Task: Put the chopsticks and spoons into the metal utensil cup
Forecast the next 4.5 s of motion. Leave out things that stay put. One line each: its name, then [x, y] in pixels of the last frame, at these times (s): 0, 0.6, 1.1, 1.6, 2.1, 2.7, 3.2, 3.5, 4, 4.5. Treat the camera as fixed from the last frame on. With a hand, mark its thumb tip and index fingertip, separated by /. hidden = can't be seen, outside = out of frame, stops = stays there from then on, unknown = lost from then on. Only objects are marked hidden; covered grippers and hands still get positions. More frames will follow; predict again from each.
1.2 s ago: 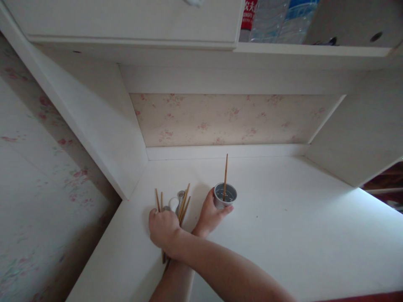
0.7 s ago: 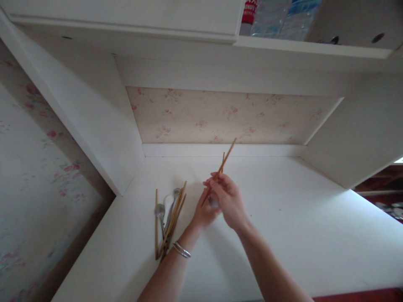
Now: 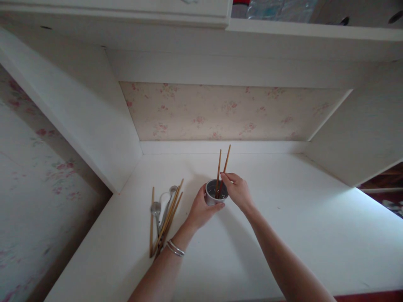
wooden chopstick: [152, 221] [152, 221] [152, 221] [152, 221] [153, 223] [152, 222] [142, 214] [141, 202] [202, 156] [216, 171]
left hand: [224, 205]/[214, 185] [224, 205]/[214, 185] [225, 204]/[216, 184] [226, 211]/[215, 184] [159, 207]/[155, 209] [153, 216]/[150, 224] [145, 209]/[142, 213] [145, 196]/[143, 200] [207, 161]/[204, 161] [217, 173]/[217, 176]
right hand: [222, 174]/[218, 177] [220, 178]/[214, 182] [220, 195]/[226, 176] [214, 202]/[219, 184] stops

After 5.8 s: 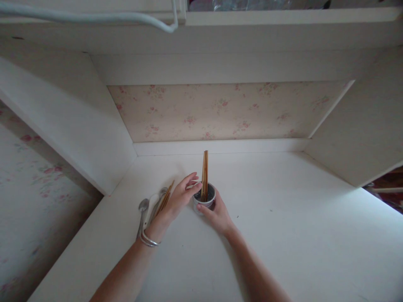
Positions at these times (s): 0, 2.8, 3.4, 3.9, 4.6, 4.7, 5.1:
wooden chopstick: hidden [198, 155] [212, 171] [208, 175] [213, 177] stops
right hand: [198, 206]/[205, 184] [190, 167]/[199, 147] [211, 174]/[208, 176] [208, 182]/[204, 184] [201, 210]/[210, 187] stops

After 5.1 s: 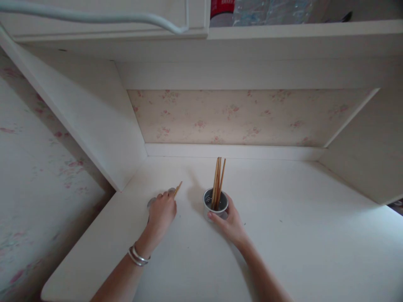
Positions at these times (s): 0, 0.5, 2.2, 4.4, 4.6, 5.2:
wooden chopstick: [160, 220] [160, 220] [160, 220] [177, 187] [219, 163] [225, 182]
left hand: [172, 200]/[173, 196] [175, 202]/[175, 203] [216, 205]/[211, 186] unknown
right hand: [209, 213]/[218, 192] [210, 213]/[218, 192] [211, 212]/[217, 192] [174, 185]/[177, 171] [211, 169]/[217, 158] [223, 182]/[220, 182]

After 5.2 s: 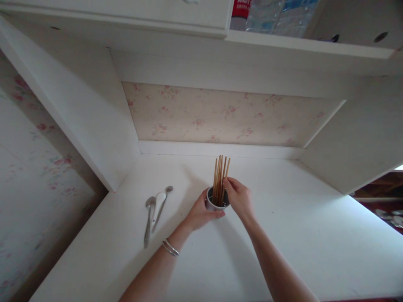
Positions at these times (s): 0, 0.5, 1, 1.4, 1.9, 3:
oval metal spoon: [149, 218] [149, 218] [149, 218] [149, 220] [144, 216] [210, 182]
left hand: [225, 215]/[217, 189] [226, 215]/[218, 188] [221, 217]/[214, 193] [153, 208]/[151, 212] [148, 209]/[145, 213] [216, 181]/[213, 184]
right hand: [226, 179]/[222, 180] [224, 191]/[225, 180] [213, 208]/[220, 189] stops

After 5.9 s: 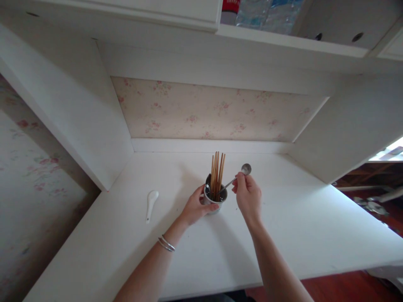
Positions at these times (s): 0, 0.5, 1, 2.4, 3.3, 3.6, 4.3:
round metal spoon: [237, 178] [225, 182] [226, 182] [226, 182] [226, 182] [226, 184] hidden
white ceramic spoon: [151, 203] [151, 203] [151, 203] [185, 183] [216, 195] [215, 194] hidden
left hand: [220, 207]/[213, 186] [220, 206]/[213, 185] [216, 212]/[212, 187] [189, 184]/[183, 195] [216, 188]/[213, 185] [204, 188]/[204, 185] [195, 197]/[197, 199]
right hand: [240, 173]/[234, 181] [223, 186]/[222, 183] [212, 203]/[217, 186] stops

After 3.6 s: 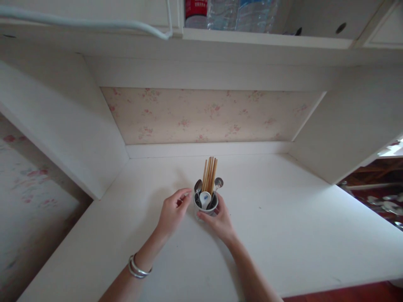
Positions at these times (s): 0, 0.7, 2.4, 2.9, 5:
metal utensil cup: [206, 205] hidden [246, 179] stops
oval metal spoon: [198, 189] hidden [247, 163] stops
round metal spoon: [216, 189] hidden [263, 165] stops
white ceramic spoon: [205, 200] hidden [251, 171] stops
left hand: [191, 195]/[192, 191] [185, 204]/[188, 206] stops

